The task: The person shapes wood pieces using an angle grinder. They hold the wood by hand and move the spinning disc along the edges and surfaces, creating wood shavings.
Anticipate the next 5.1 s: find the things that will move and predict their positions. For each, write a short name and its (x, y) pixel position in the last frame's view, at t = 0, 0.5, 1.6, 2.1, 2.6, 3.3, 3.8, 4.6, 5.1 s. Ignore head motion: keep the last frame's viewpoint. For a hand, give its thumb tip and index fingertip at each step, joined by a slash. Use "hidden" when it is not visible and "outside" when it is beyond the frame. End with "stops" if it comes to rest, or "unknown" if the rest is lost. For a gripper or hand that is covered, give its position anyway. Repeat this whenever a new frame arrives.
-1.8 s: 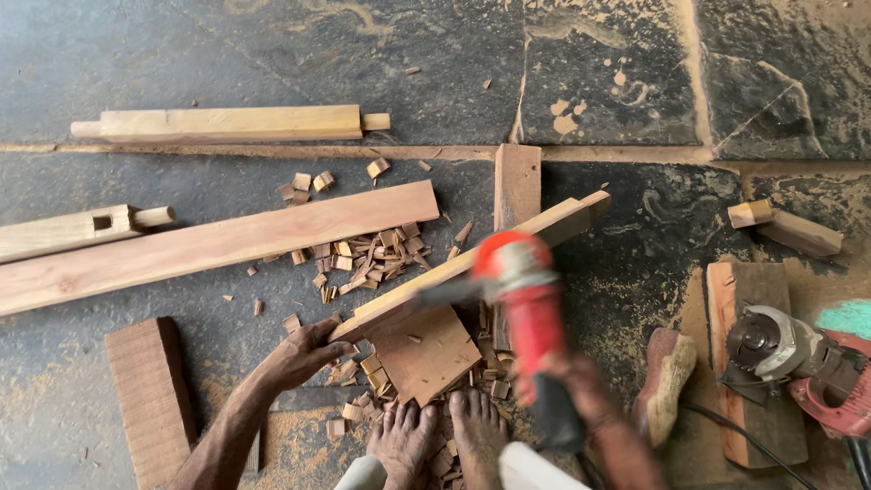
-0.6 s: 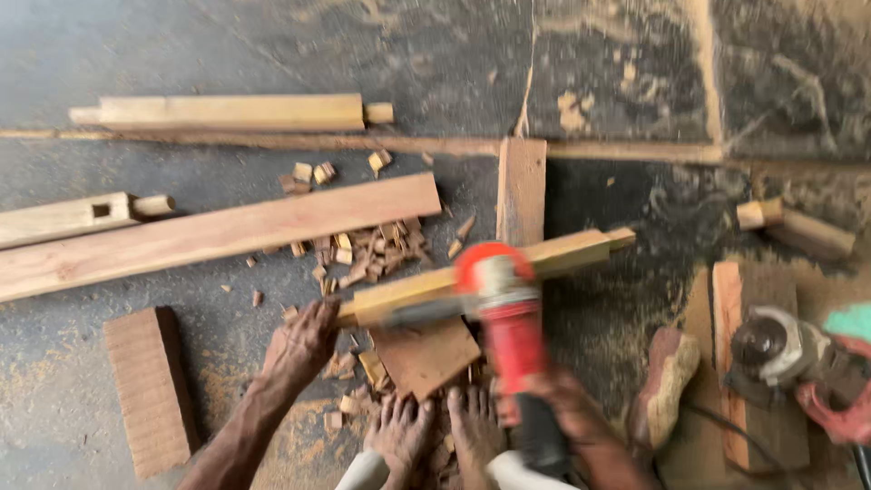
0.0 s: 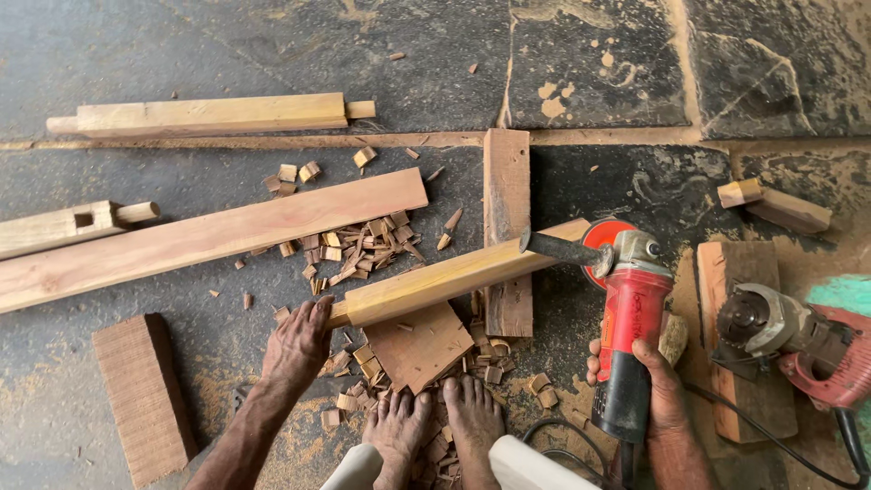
red angle grinder: (631, 316) (467, 349) (614, 289) (461, 341) (604, 305) (479, 370) (470, 372) (522, 372) (570, 346)
brown and yellow wooden rail with tenon ends: (470, 272) (472, 262) (459, 256) (460, 251) (460, 247) (477, 264) (476, 263) (471, 264) (468, 267)
left hand: (326, 325)/(326, 299) (323, 324)/(330, 295) (337, 330)/(331, 328) (336, 348)/(337, 337) (342, 327)/(336, 320) (341, 319)/(338, 315) (334, 319)/(336, 313) stops
right hand: (638, 348)/(601, 335) (485, 384)/(463, 361) (619, 318)/(586, 308) (470, 379)/(453, 374) (604, 341)/(577, 323) (497, 405)/(475, 391) (486, 406)/(467, 396) (538, 407)/(512, 390) (453, 382)/(470, 380)

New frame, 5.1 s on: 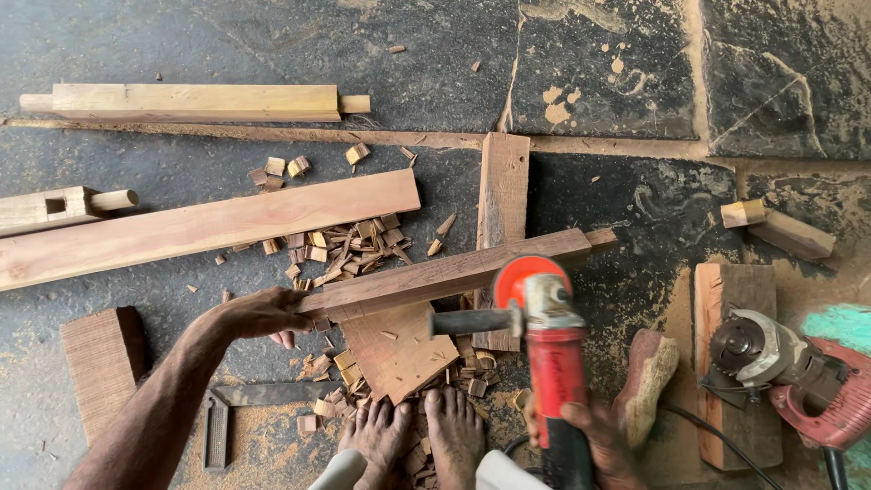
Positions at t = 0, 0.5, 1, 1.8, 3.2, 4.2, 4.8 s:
red angle grinder: (555, 359) (579, 365) (571, 368) (509, 356) (454, 374) (570, 321) (556, 315)
left hand: (310, 322)/(310, 310) (309, 323)/(307, 316) (305, 343)/(309, 328) (313, 337)/(324, 324) (370, 366)/(357, 360) (478, 308)/(473, 306) (469, 306)/(457, 300)
right hand: (432, 391)/(451, 388) (429, 414)/(443, 382) (579, 414)/(547, 395) (517, 398)/(498, 382) (472, 415)/(453, 392) (591, 353)/(567, 339) (580, 344)/(556, 328)

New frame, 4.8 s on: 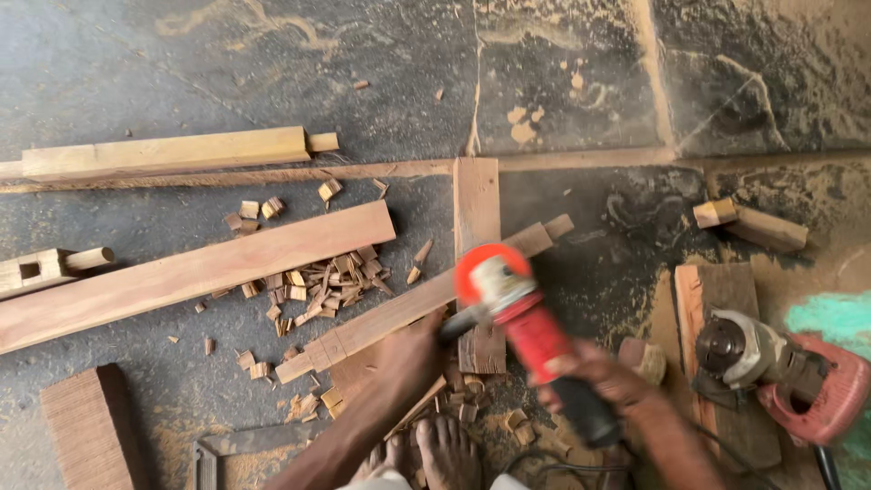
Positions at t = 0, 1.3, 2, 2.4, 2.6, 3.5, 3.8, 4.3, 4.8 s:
red angle grinder: (533, 335) (447, 394) (563, 313) (461, 378) (465, 374) (487, 369) (422, 399) (554, 352) (421, 419)
left hand: (448, 332)/(437, 327) (375, 403)/(363, 391) (479, 312)/(468, 311) (384, 391)/(375, 379) (386, 392)/(377, 375) (401, 378)/(389, 372) (349, 409)/(332, 395) (312, 383)/(290, 344) (309, 362)/(295, 357)
right hand: (556, 364)/(536, 347) (467, 429)/(453, 401) (584, 340)/(566, 332) (479, 414)/(468, 395) (479, 413)/(466, 395) (499, 403)/(486, 391) (436, 439)/(426, 414) (566, 390)/(540, 383) (438, 461)/(424, 445)

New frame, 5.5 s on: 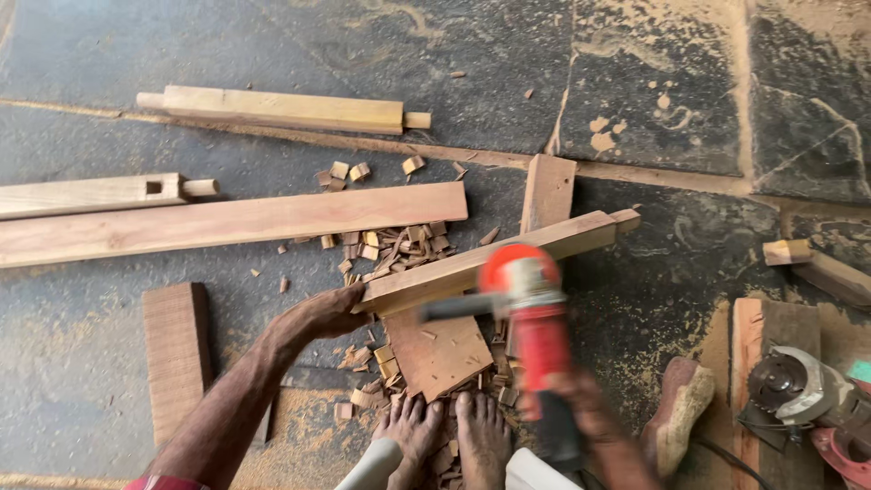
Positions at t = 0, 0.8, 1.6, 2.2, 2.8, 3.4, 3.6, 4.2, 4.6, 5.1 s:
red angle grinder: (539, 343) (507, 350) (581, 339) (600, 287) (508, 359) (448, 389) (526, 340) (527, 338) (583, 303) (704, 340)
brown and yellow wooden rail with tenon ends: (493, 261) (492, 260) (489, 255) (487, 256) (486, 256) (487, 256) (487, 256) (496, 254) (488, 252) (470, 270)
left hand: (367, 316)/(358, 308) (365, 317)/(360, 305) (369, 323)/(369, 310) (370, 335)/(364, 317) (365, 334)/(364, 313) (313, 323)/(319, 314) (325, 315)/(329, 305) (372, 300)/(375, 316) (368, 294)/(371, 321) (353, 318)/(337, 297)
right hand: (554, 380)/(526, 367) (515, 386)/(494, 369) (587, 376)/(562, 352) (607, 314)/(578, 312) (518, 398)/(503, 385) (464, 421)/(451, 400) (535, 374)/(519, 367) (540, 384)/(516, 367) (587, 338)/(560, 329) (715, 374)/(672, 341)

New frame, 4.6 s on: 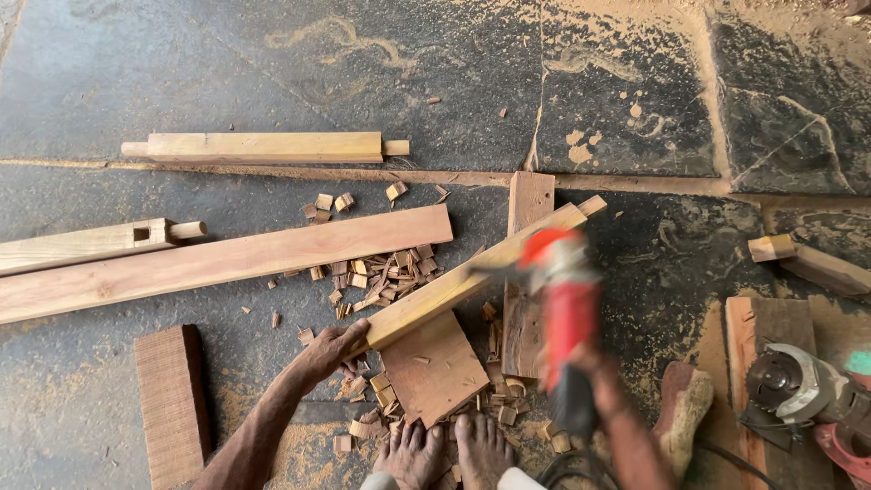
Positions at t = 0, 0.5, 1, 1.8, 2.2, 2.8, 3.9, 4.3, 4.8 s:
red angle grinder: (570, 318) (691, 347) (636, 390) (635, 407) (561, 376) (468, 332) (600, 345) (612, 331) (628, 359)
brown and yellow wooden rail with tenon ends: (474, 274) (457, 293) (452, 270) (424, 253) stops
left hand: (359, 323)/(365, 350) (345, 348)/(329, 328) (407, 310)/(379, 277) (421, 279)/(408, 222) (334, 267)/(313, 222) (382, 331)/(367, 322) (511, 305)/(507, 302) (517, 309)/(508, 308) (527, 320)/(519, 321)
right hand: (576, 354)/(551, 345) (704, 382)/(661, 350) (643, 429)/(610, 398) (479, 439)/(491, 412) (570, 413)/(546, 398) (477, 357)/(467, 351) (614, 366)/(588, 366) (639, 350)/(602, 339) (646, 379)/(614, 373)

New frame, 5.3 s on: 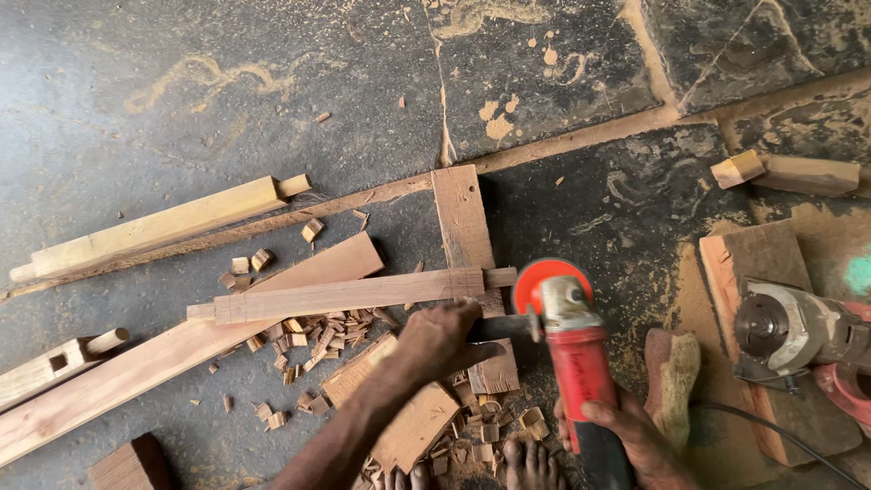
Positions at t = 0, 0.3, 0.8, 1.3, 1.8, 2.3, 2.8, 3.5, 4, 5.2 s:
red angle grinder: (580, 367) (563, 354) (544, 343) (570, 369) (561, 367) (578, 382) (628, 351) (519, 369) (560, 385) (548, 394)
brown and yellow wooden rail with tenon ends: (350, 295) (346, 292) (347, 294) (347, 294) (345, 294) (345, 294) (471, 315) (261, 352) (349, 321) (344, 318)
left hand: (489, 345)/(473, 325) (415, 316)/(389, 248) (407, 310)/(381, 263) (408, 306)/(384, 265) (405, 308)/(382, 267) (404, 307)/(379, 264) (513, 344)/(503, 288) (289, 365)/(290, 324) (411, 339)/(390, 288) (408, 335)/(380, 303)
right hand: (591, 403)/(564, 384) (570, 393)/(548, 383) (553, 379)/(534, 364) (578, 407)/(554, 390) (567, 407)/(546, 392) (580, 415)/(563, 400) (458, 363)/(452, 347) (458, 385)/(450, 367) (563, 422)/(546, 402) (551, 433)/(538, 414)

